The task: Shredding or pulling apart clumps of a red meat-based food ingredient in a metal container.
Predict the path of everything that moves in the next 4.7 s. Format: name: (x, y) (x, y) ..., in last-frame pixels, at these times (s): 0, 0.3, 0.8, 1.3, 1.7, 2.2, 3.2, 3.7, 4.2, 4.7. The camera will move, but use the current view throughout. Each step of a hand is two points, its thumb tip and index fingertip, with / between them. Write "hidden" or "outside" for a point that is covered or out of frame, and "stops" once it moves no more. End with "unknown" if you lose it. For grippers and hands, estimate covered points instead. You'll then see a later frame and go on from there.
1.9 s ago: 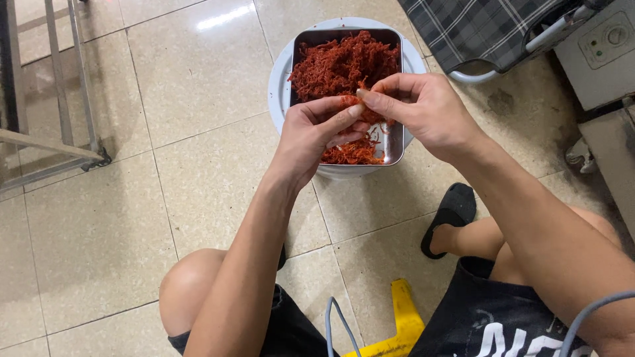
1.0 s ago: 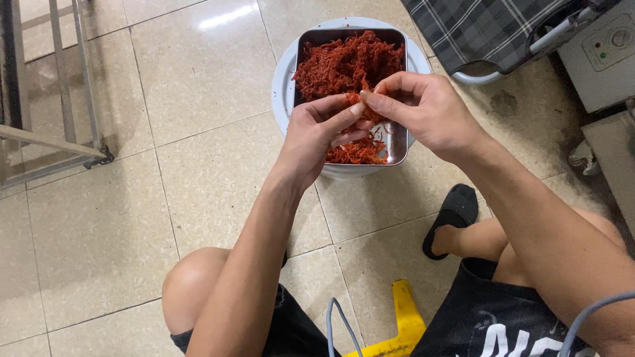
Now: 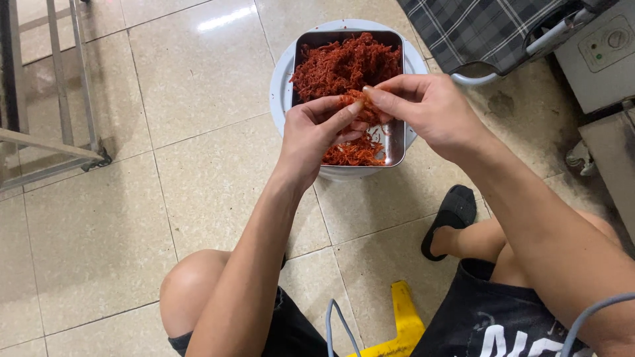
left hand: (353, 106)/(357, 102) (355, 106)/(361, 101) (356, 105)/(360, 100) (356, 105)/(363, 103) (343, 96)/(347, 92) (349, 100)/(354, 95) stops

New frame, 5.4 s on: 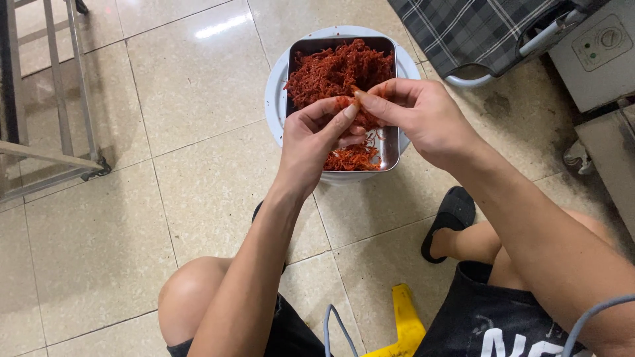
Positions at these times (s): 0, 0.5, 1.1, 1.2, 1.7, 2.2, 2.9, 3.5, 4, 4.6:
clump of red shredded meat: (358, 106) (360, 110) (341, 102) (343, 106) (356, 107) (357, 109) (344, 108) (351, 108) stops
left hand: (347, 107)/(355, 103) (353, 113)/(360, 105) (333, 107)/(337, 99) (337, 108)/(341, 100) (346, 109)/(354, 102) (352, 112)/(359, 105) (335, 109)/(339, 103) (342, 107)/(349, 103) (352, 112)/(357, 105) (342, 113)/(349, 108)
right hand: (368, 98)/(360, 104) (364, 101)/(359, 109) (388, 87)/(378, 97) (393, 80)/(383, 86) (366, 102)/(357, 103) (364, 103)/(360, 107) (381, 94)/(375, 101) (363, 108)/(356, 112) (363, 103)/(360, 106) (367, 107)/(362, 96)

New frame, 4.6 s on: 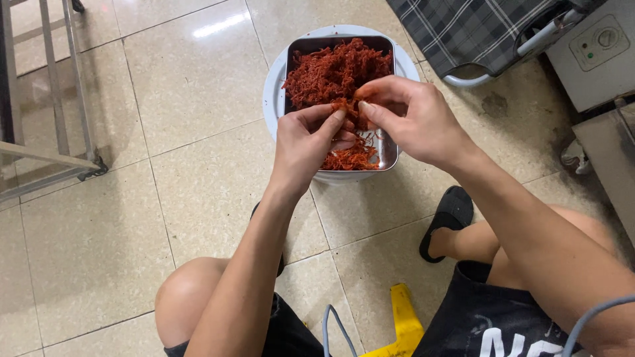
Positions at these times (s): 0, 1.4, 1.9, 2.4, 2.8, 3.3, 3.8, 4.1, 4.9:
left hand: (341, 113)/(347, 108) (341, 116)/(348, 106) (345, 128)/(337, 78) (354, 128)/(351, 97) (345, 120)/(343, 94) (333, 101)/(343, 103) (340, 104)/(348, 104) (331, 98)/(339, 98) (344, 109)/(341, 94)
right hand: (366, 107)/(360, 96) (372, 94)/(363, 99) (366, 97)/(363, 85) (365, 97)/(364, 95) (358, 103)/(357, 94) (354, 109)/(351, 104) (358, 96)/(353, 101) (379, 74)/(372, 90) (361, 105)/(360, 99)

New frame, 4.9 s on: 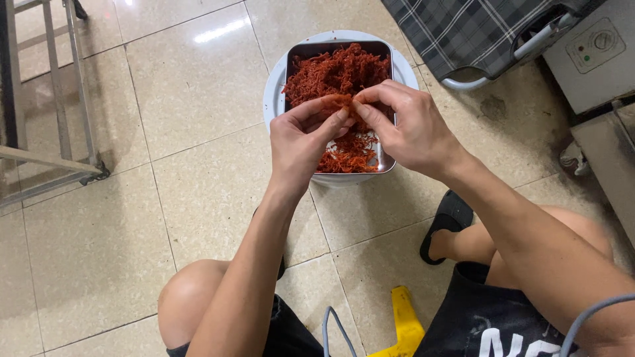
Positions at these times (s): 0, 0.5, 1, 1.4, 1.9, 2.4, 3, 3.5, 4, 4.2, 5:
clump of red shredded meat: (351, 106) (344, 103) (349, 118) (364, 119) (356, 126) (351, 116) (353, 112) (352, 117) (345, 113) (348, 115) (347, 110)
left hand: (343, 113)/(340, 98) (333, 110)/(330, 94) (329, 116)/(339, 101) (357, 130)/(358, 119) (353, 131)/(355, 122) (347, 129)/(347, 110) (344, 120)/(338, 90) (342, 123)/(334, 86) (342, 120)/(329, 84) (344, 120)/(332, 88) (340, 117)/(338, 99)
right hand: (360, 109)/(359, 103) (385, 79)/(379, 78) (372, 92)/(364, 91) (368, 97)/(358, 95) (357, 110)/(354, 110) (364, 114)/(356, 105) (360, 108)/(353, 104) (380, 80)/(374, 84) (361, 120)/(355, 114) (361, 121)/(357, 117) (362, 112)/(357, 105)

